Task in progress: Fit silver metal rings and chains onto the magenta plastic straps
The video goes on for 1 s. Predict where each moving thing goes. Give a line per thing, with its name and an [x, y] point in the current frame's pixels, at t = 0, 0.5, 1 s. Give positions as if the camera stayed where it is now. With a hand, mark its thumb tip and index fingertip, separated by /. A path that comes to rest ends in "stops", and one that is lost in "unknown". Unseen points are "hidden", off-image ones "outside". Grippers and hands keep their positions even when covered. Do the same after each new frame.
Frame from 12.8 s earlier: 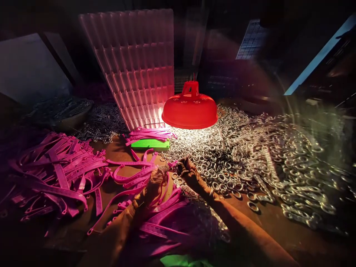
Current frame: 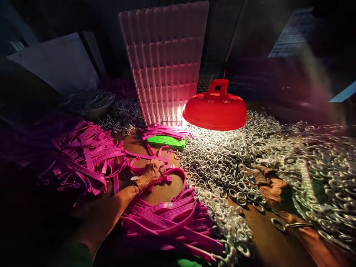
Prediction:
left hand: [164, 169]/[164, 166] [158, 161]/[161, 157] [181, 164]/[183, 164]

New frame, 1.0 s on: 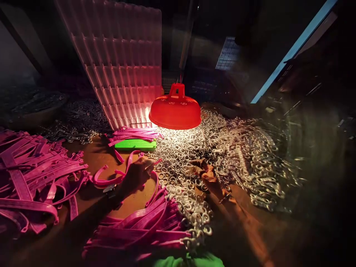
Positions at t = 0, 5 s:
left hand: [151, 166]/[153, 166] [157, 170]/[153, 176]

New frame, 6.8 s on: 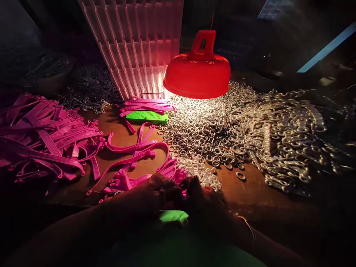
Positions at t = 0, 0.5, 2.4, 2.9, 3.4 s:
magenta plastic strap: [122, 151] [122, 151] [119, 145] [134, 137] [165, 145]
silver ring and chain piece: [186, 190] [180, 182] hidden hidden hidden
left hand: [187, 193]/[179, 205] [184, 186]/[180, 198] [143, 129]/[143, 129] [159, 129]/[158, 129] [165, 142]/[168, 144]
right hand: [181, 201]/[180, 187] [181, 205]/[178, 194] unknown

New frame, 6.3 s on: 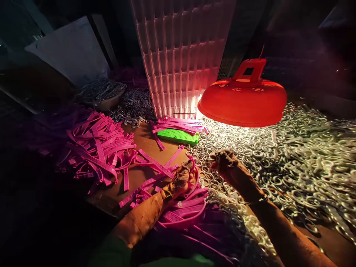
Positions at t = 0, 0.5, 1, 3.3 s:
magenta plastic strap: hidden [198, 192] [200, 194] [191, 185]
silver ring and chain piece: [214, 160] [210, 168] [210, 170] hidden
right hand: [217, 153]/[217, 157] [212, 164]/[211, 170] [211, 167]/[209, 172] [296, 200]/[299, 195]

